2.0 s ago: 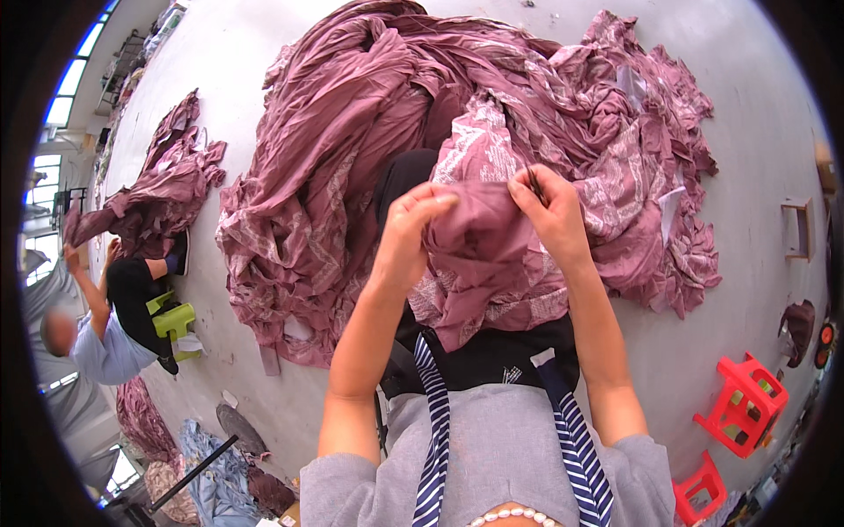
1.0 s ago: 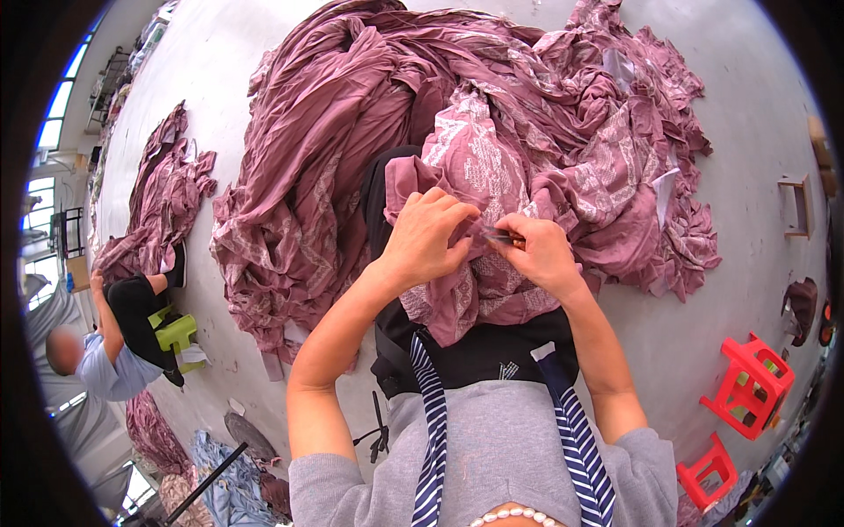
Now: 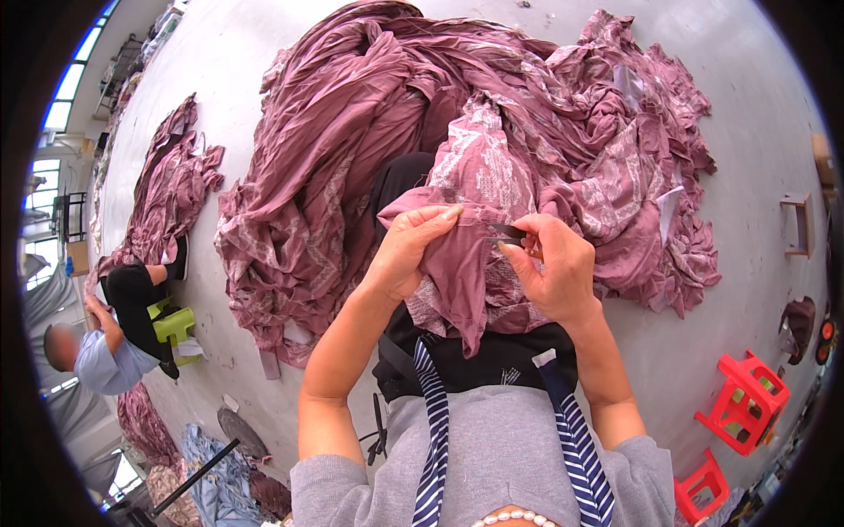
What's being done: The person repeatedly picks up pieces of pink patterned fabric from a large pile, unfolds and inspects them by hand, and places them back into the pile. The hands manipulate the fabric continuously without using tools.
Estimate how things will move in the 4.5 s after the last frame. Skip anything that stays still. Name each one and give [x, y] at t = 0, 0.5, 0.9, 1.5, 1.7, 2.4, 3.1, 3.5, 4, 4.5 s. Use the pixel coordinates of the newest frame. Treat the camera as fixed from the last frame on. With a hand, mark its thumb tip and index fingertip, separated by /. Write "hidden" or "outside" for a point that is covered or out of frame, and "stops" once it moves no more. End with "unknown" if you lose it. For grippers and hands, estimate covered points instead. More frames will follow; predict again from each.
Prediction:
small thread snips: [512, 235] [507, 233] [512, 230] [506, 237] [519, 231] [599, 228] [506, 231] [501, 230] [531, 221] [514, 223]
left hand: [449, 213]/[464, 208] [457, 216]/[473, 212] [452, 215]/[470, 210] [464, 223]/[481, 216] [457, 221]/[474, 214] [425, 215]/[445, 204] [435, 211]/[453, 202] [440, 213]/[456, 208] [441, 211]/[459, 209] [443, 219]/[453, 218]
right hand: [504, 245]/[523, 224] [496, 247]/[516, 225] [501, 245]/[521, 223] [490, 249]/[511, 224] [501, 245]/[524, 215] [583, 231]/[602, 210] [495, 241]/[515, 219] [489, 243]/[511, 220] [504, 229]/[520, 206] [481, 248]/[483, 229]

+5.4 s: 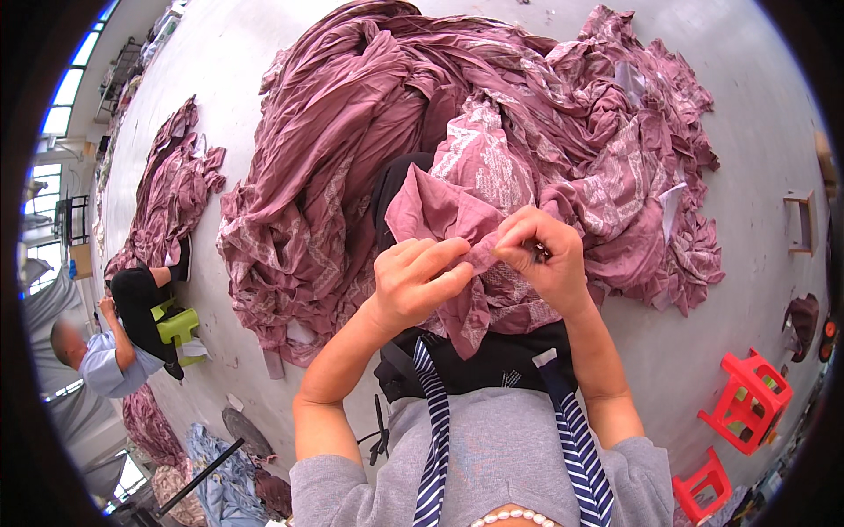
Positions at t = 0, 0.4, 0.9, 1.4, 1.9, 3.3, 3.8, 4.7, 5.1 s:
pink patterned garment: [477, 227] [478, 227] [482, 226] [479, 240] [495, 224] [477, 213] [489, 217] [503, 219] [506, 213]
small thread snips: [539, 250] [543, 237] [511, 256] [639, 205] hidden [585, 240] [591, 239] [580, 314] [546, 316]
left hand: [459, 278]/[466, 265] [460, 276]/[466, 262] [465, 273]/[473, 265] [254, 243]/[252, 249] [483, 299]/[477, 261] [464, 287]/[478, 271] [478, 262]/[474, 263] [562, 272]/[549, 282] [568, 259]/[565, 273]
right hand: [491, 259]/[502, 249] [513, 242]/[536, 206] [499, 263]/[517, 249] [637, 207]/[634, 202] [598, 222]/[597, 226] [571, 235]/[568, 236] [579, 231]/[575, 235] [555, 297]/[570, 298] [534, 309]/[555, 289]

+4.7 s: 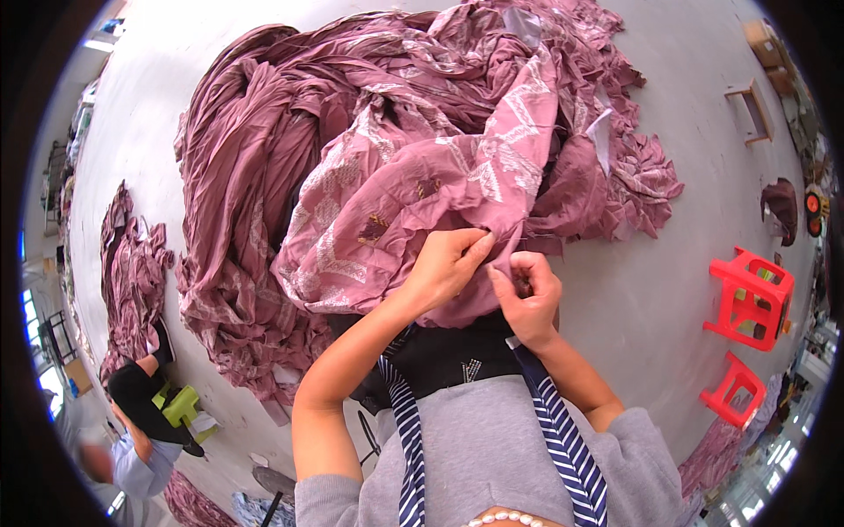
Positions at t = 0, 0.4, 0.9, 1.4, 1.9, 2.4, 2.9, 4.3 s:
pink patterned garment: [411, 211] [411, 205] [412, 203] [413, 204] [403, 226] [372, 235] [330, 247] [323, 233]
small thread snips: [522, 281] [486, 295] [518, 224] [525, 249] [532, 273] [511, 213] [394, 298] [395, 255]
left hand: [491, 243]/[482, 257] [489, 229]/[493, 244] [490, 233]/[485, 254] [493, 235]/[488, 255] [422, 304]/[412, 273] [387, 304]/[388, 282] [344, 262]/[362, 264] [367, 265]/[370, 247]
right hand: [490, 271]/[506, 268] [472, 290]/[484, 265] [514, 231]/[527, 218] [542, 220]/[544, 215] [506, 277]/[506, 280] [525, 148]/[498, 145] [386, 308]/[371, 290] [385, 278]/[381, 235]

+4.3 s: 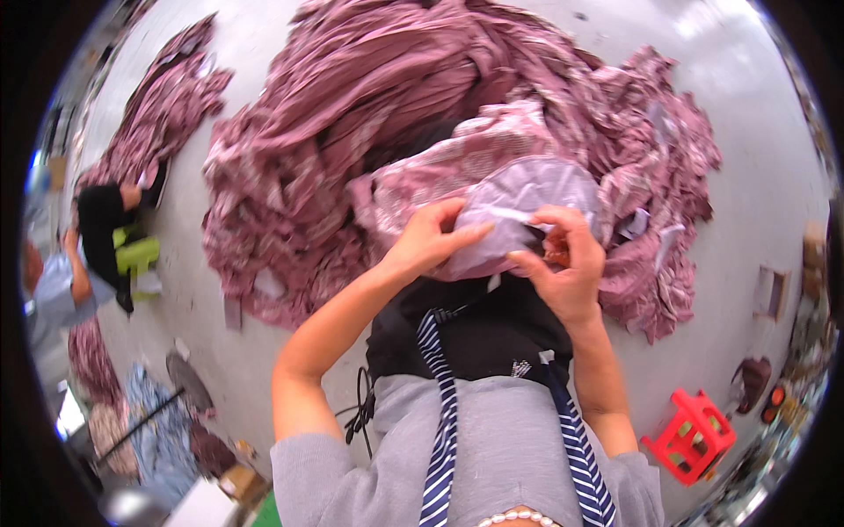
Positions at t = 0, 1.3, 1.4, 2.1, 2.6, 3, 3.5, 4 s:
pink patterned garment: [468, 178] [459, 182] [463, 185] [485, 278] [482, 279] [484, 277] [483, 280] [498, 281]
small thread snips: [538, 240] [521, 224] [522, 219] [561, 249] [585, 268] [577, 260] [548, 305] [560, 297]
left hand: [489, 231]/[488, 217] [256, 217]/[250, 199] [264, 208]/[255, 188] [545, 230]/[550, 219] [520, 372]/[518, 351] [530, 375]/[531, 348] [529, 267]/[532, 246] [530, 258]/[526, 246]
right hand: [511, 253]/[538, 216] [524, 235]/[536, 207] [526, 229]/[536, 210] [497, 328]/[494, 313] [578, 265]/[558, 266] [558, 258]/[554, 264] [536, 295]/[546, 282] [549, 299]/[566, 277]

